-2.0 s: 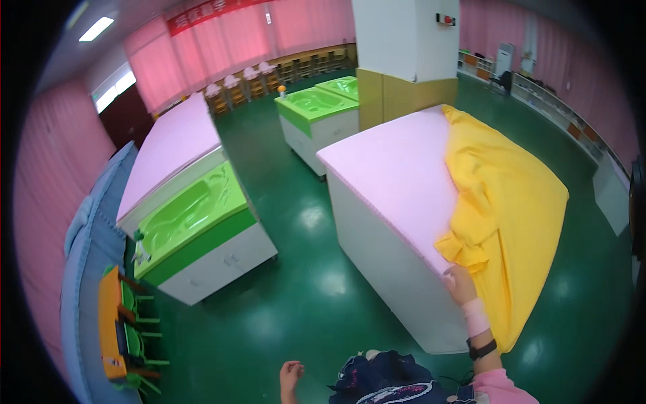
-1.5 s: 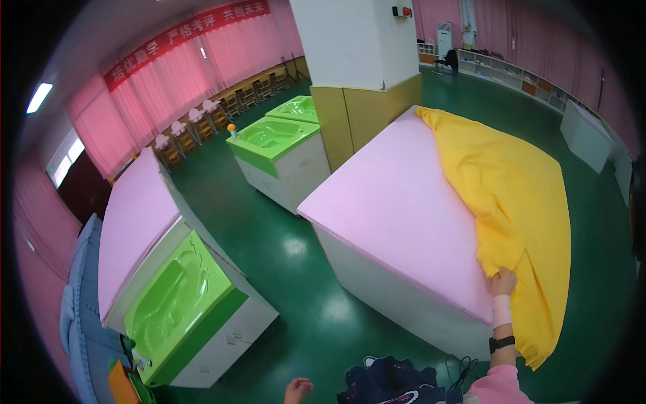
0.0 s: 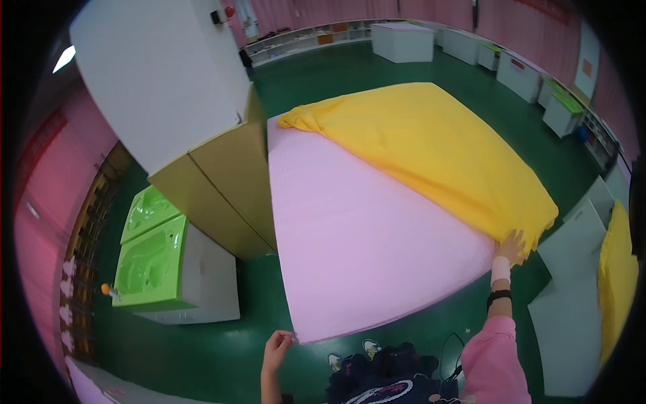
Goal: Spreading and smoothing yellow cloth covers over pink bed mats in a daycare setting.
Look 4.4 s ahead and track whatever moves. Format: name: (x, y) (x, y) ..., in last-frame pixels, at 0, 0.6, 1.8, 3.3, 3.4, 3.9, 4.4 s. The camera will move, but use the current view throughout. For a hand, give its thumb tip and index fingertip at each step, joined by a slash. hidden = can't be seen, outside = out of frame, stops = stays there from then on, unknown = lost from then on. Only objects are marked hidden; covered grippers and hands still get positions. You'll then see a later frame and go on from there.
yellow ruffled cloth cover: (439, 146) (424, 140) (401, 196) (409, 205) (407, 205) (433, 197) (438, 182)
left hand: (289, 337)/(290, 335) (273, 303)/(275, 302) (297, 325)/(292, 311) (277, 345)/(284, 339) (267, 338)/(274, 332) (315, 357)/(302, 347) (345, 349)/(344, 345)
right hand: (500, 241)/(514, 231) (507, 211)/(503, 216) (290, 325)/(293, 322) (419, 347)/(420, 344) (443, 341)/(443, 339) (543, 263)/(543, 264) (556, 220)/(556, 225)

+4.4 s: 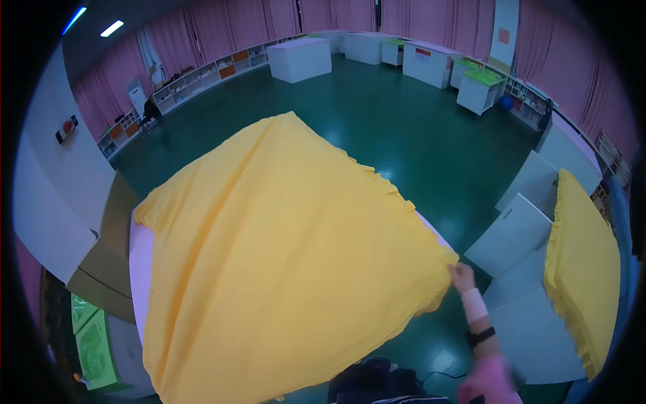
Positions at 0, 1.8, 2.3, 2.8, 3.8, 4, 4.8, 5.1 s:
yellow ruffled cloth cover: (278, 252) (252, 230) (252, 230) (252, 230) (252, 230) (252, 230) (250, 233) (277, 256)
left hand: outside (427, 251)/(425, 252) (382, 217)/(383, 220) (333, 174)/(334, 177) (276, 158)/(276, 161) (271, 155)/(273, 158) (229, 161)/(229, 164) (221, 165)/(223, 168)
right hand: (450, 265)/(452, 270) (415, 152)/(414, 153) (366, 126)/(366, 126) (323, 114)/(324, 114) (234, 128)/(234, 129) (212, 136)/(212, 137) (153, 206)/(150, 209) (148, 248)/(148, 255)

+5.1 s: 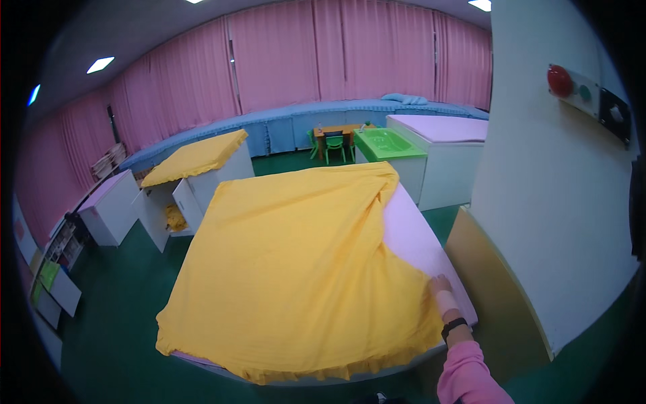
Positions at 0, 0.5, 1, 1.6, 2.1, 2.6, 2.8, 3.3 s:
yellow ruffled cloth cover: (293, 268) (302, 267) (327, 267) (317, 272) (317, 273) (317, 273) (315, 271) (290, 271)
left hand: outside outside/(311, 402) (320, 397)/(320, 396) (272, 374)/(276, 376) outside/(281, 403) outside (207, 396)/(214, 397) (158, 346)/(162, 348)
right hand: (433, 278)/(437, 278) (455, 271)/(457, 274) (498, 338)/(503, 330) (478, 334)/(471, 331) (482, 334)/(477, 333) (466, 357)/(464, 357) (451, 373)/(450, 373) (398, 400)/(397, 399)

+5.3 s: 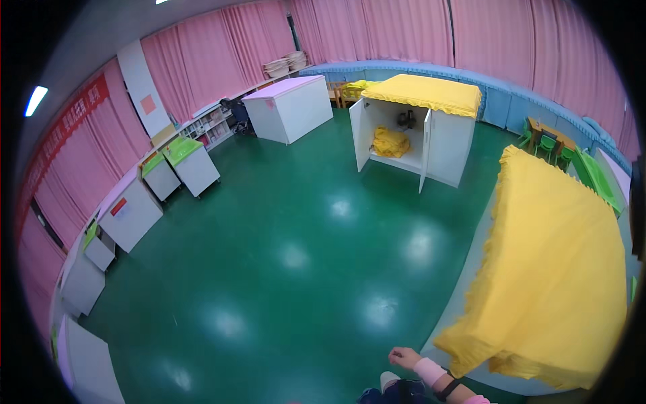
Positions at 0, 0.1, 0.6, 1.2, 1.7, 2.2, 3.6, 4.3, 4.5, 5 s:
yellow ruffled cloth cover: (550, 268) (550, 268) (550, 268) (550, 268) (550, 268) (562, 241) (526, 171) stops
left hand: outside (293, 387)/(296, 386) (286, 288)/(286, 290) (375, 178)/(375, 180) (451, 163)/(453, 161) (501, 168)/(511, 162) (462, 162)/(463, 164) (377, 180)/(377, 183) (360, 182)/(359, 185) (362, 148)/(363, 148)
right hand: (395, 360)/(394, 360) (379, 334)/(379, 335) (392, 255)/(393, 256) (443, 225)/(442, 226) (494, 161)/(496, 162) (508, 157)/(509, 159) (468, 164)/(468, 167) (418, 162)/(419, 164) (403, 159)/(404, 162) (390, 145)/(391, 147)

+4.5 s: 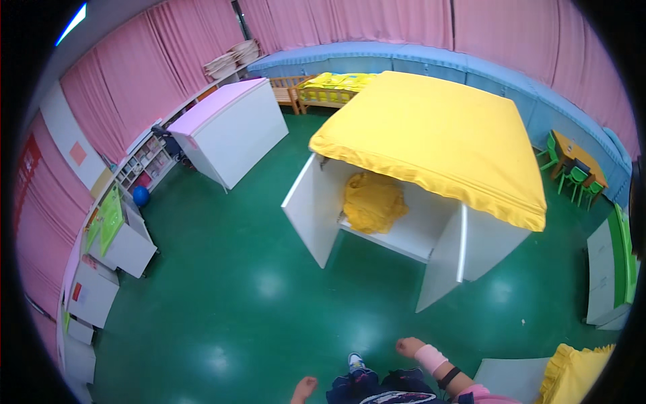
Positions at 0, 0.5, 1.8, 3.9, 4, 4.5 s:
yellow ruffled cloth cover: (373, 202) (373, 202) hidden (161, 256) (152, 245) (159, 201)
left hand: (316, 383)/(316, 381) (317, 294)/(319, 292) (361, 206)/(361, 204) (156, 280)/(156, 283) (149, 271)/(148, 273) (163, 215)/(160, 210)
right hand: (398, 349)/(398, 347) (375, 298)/(376, 298) (383, 301)/(384, 303) (168, 228)/(165, 229) (159, 222)/(156, 223) (137, 178)/(134, 180)

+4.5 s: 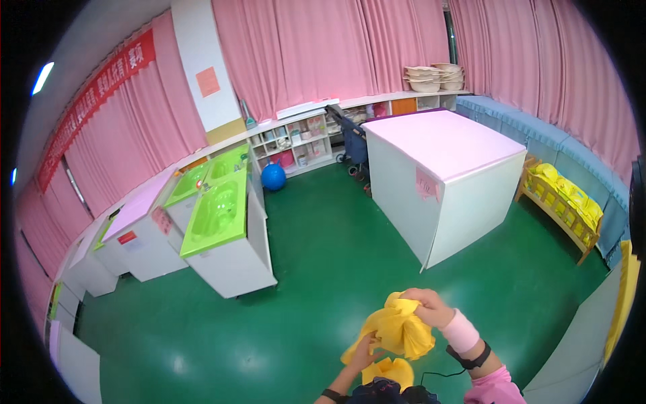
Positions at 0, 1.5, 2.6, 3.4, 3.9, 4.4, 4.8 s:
yellow ruffled cloth cover: (396, 333) (385, 135) (421, 136) (406, 115) (413, 130) (416, 137) (413, 129)
left hand: (385, 353)/(377, 335) (359, 117)/(360, 117) (380, 136)/(381, 129) (372, 89)/(372, 89) (392, 120)/(395, 116) (393, 128)/(393, 128) (386, 130)/(386, 128)
right hand: (411, 308)/(396, 304) (433, 136)/(432, 135) (463, 166)/(464, 166) (509, 136)/(513, 136) (480, 156)/(483, 153) (446, 159)/(449, 158) (437, 143)/(440, 142)

